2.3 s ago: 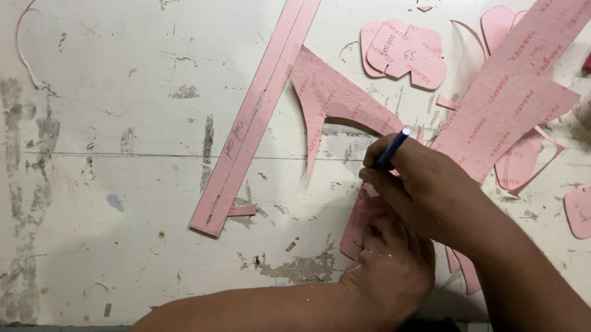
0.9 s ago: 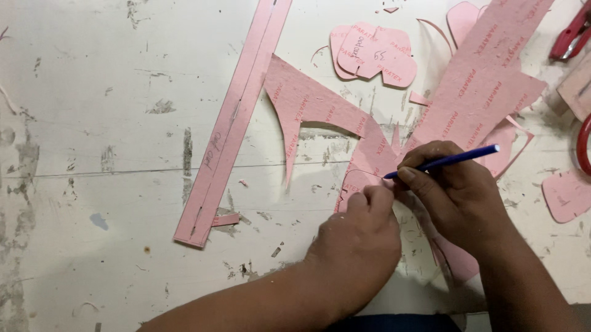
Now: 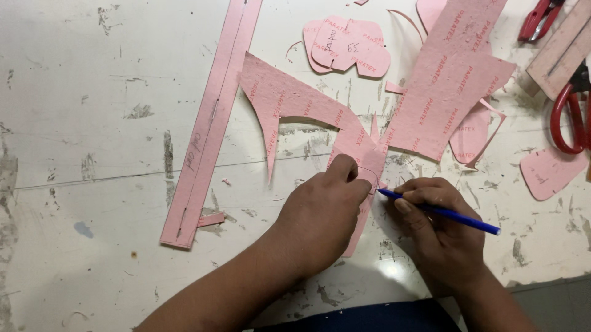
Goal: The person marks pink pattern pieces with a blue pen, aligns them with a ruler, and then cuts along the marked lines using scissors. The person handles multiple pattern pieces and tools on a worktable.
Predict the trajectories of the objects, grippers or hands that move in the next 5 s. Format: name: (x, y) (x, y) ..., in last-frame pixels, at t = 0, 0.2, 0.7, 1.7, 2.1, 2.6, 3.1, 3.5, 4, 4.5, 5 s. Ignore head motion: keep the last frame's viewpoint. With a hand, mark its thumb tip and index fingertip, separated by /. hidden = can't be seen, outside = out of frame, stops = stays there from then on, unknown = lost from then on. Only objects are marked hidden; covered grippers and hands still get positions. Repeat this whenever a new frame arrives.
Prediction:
blue pen: (440, 211) (439, 214) (438, 217) (441, 212) (434, 221) (420, 249) (411, 266) (402, 270) (385, 286) (389, 304) (344, 203)
small rounded pink template: (364, 196) (365, 196) (364, 198) (363, 198) (363, 198) (365, 201) (365, 200) (367, 200) (366, 200) (368, 199) (352, 175)
left hand: (346, 211)/(357, 196) (348, 212)/(357, 196) (349, 212)/(356, 197) (349, 211)/(359, 190) (345, 212)/(359, 193) (348, 212)/(359, 194) (347, 210)/(359, 190) (348, 214)/(361, 188) (350, 216)/(364, 187) (354, 211)/(361, 193) (398, 255)/(395, 232)
right hand: (403, 208)/(409, 198) (401, 211)/(408, 201) (399, 213)/(405, 202) (404, 210)/(409, 201) (398, 218)/(404, 207) (383, 243)/(391, 233) (373, 256)/(382, 247) (368, 260)/(374, 250) (357, 267)/(355, 257) (362, 272)/(364, 264) (340, 229)/(340, 216)

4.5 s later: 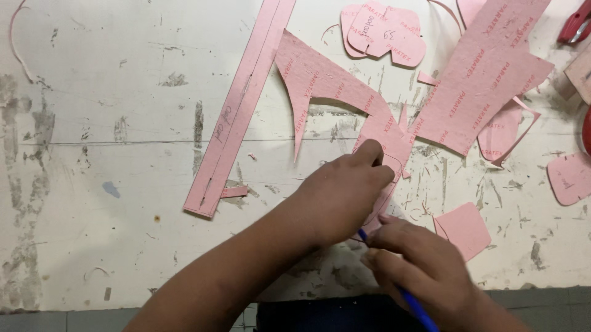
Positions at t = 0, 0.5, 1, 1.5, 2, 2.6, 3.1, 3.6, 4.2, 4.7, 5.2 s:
blue pen: (402, 290) (363, 190) (346, 194) (368, 190) (389, 163) (371, 165) (377, 166) (379, 191) (501, 194) (579, 177) (577, 214)
small rounded pink template: (386, 189) (367, 170) (369, 163) (353, 194) (374, 189) (374, 193) (372, 195) (372, 222) (449, 207) (507, 194) (541, 175)
large irregular pink Paratex sheet: (461, 100) (461, 95) (463, 97) (462, 97) (463, 101) (457, 112) (458, 116) (458, 117) (460, 119) (470, 129) (468, 126)
left hand: (372, 199)/(379, 183) (407, 251)/(406, 228) (408, 253)/(409, 234) (409, 241)/(405, 215) (349, 165)/(356, 147) (351, 158)/(349, 148) (350, 155)/(347, 145) (351, 161)/(351, 147) (377, 203)/(364, 153) (358, 195)/(365, 143) (357, 187)/(361, 139)
right hand: (375, 259)/(379, 250) (356, 215)/(358, 203) (341, 223)/(350, 211) (355, 197)/(355, 187) (367, 210)/(389, 152) (358, 215)/(377, 156) (359, 214)/(376, 160) (367, 240)/(384, 183) (482, 208)/(475, 203) (550, 190)/(547, 186) (559, 208)/(558, 198)

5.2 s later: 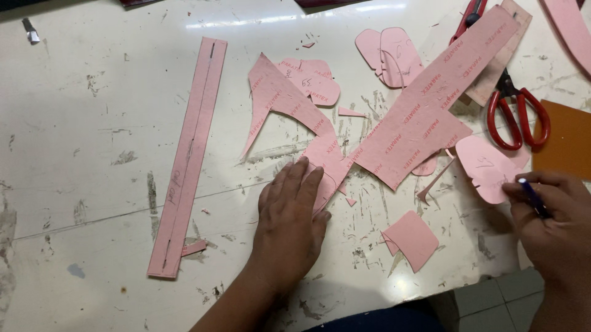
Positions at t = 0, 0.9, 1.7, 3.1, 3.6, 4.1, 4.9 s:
blue pen: (534, 198) (390, 203) (370, 198) (527, 107) (525, 73) (471, 150) (390, 265)
small rounded pink template: (487, 170) (419, 136) stops
large irregular pink Paratex sheet: (404, 140) (411, 138) (413, 135) (414, 135) (414, 132) (425, 178) (421, 179)
short slotted card ruler: (499, 65) (499, 65) (499, 65) (499, 65) (520, 35) (445, 107) (317, 230)
left hand: (322, 215)/(315, 170) (304, 206)/(303, 167) (301, 211)/(307, 171) (337, 219)/(317, 168) (334, 217)/(315, 160) (319, 217)/(316, 159) (280, 185)/(267, 149)
right hand: (517, 196)/(514, 187) (352, 206)/(345, 198) (330, 208)/(330, 199) (484, 118)/(484, 104) (486, 96)/(501, 91) (506, 117)/(522, 103) (368, 270)/(367, 261)

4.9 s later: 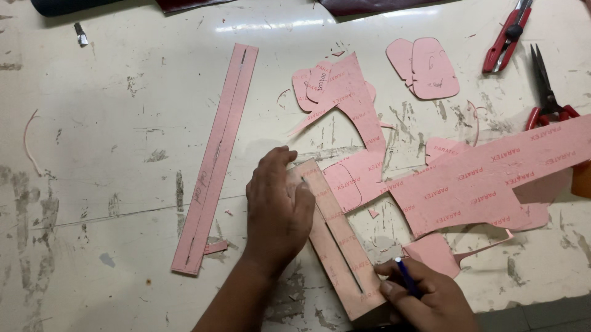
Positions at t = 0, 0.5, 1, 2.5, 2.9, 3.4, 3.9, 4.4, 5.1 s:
blue pen: (407, 278) (413, 269) (407, 267) (400, 263) (398, 261) (398, 261) (401, 264) (433, 235) (402, 230)
left hand: (301, 190)/(290, 153) (324, 205)/(306, 162) (323, 207)/(306, 164) (324, 207)/(308, 165) (324, 206)/(309, 166) (325, 206)/(309, 165) (325, 205)/(310, 165) stops
right hand: (383, 281)/(383, 271) (388, 276)/(385, 265) (384, 277)/(381, 265) (384, 280)/(381, 267) (382, 280)/(380, 267) (382, 280)/(380, 267) (391, 283)/(385, 273) (404, 239)/(395, 228) (368, 228)/(365, 212)

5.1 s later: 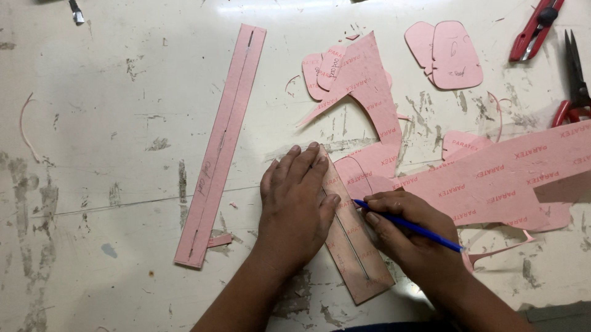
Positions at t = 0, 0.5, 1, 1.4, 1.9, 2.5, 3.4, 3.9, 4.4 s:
blue pen: (408, 226) (413, 238) (389, 180) (383, 182) (388, 185) (395, 174) (397, 175) (390, 274) (385, 279)
right hand: (373, 223)/(370, 207) (380, 229)/(376, 215) (357, 182)/(354, 167) (352, 183)/(350, 172) (352, 186)/(353, 181) (362, 172)/(358, 161) (363, 171)/(358, 159) (353, 306)/(365, 248) (353, 304)/(363, 255)

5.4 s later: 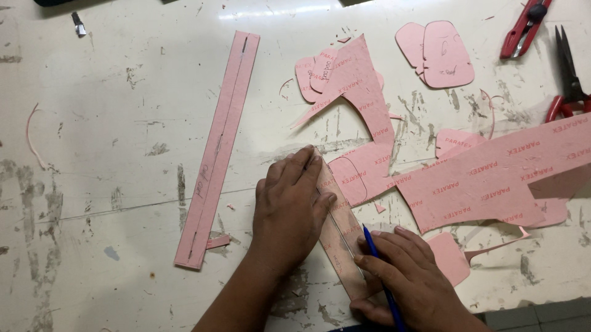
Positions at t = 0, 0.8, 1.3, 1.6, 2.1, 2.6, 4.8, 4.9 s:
blue pen: (383, 279) (383, 280) (413, 216) (411, 216) (408, 223) (409, 196) hidden hidden
short slotted card ruler: (341, 231) (341, 232) (344, 231) (344, 231) (344, 232) (345, 232) (344, 246) (342, 245)
left hand: (331, 198)/(313, 156) (331, 197)/(316, 157) (333, 198)/(319, 156) (334, 199)/(319, 157) (335, 198)/(317, 158) (333, 199)/(318, 159) (315, 172)/(312, 155) (308, 170)/(308, 153)
right hand: (355, 302)/(360, 256) (355, 303)/(356, 259) (382, 214)/(374, 202) (381, 215)/(373, 207) (376, 218)/(369, 211) (376, 198)/(369, 183) unknown

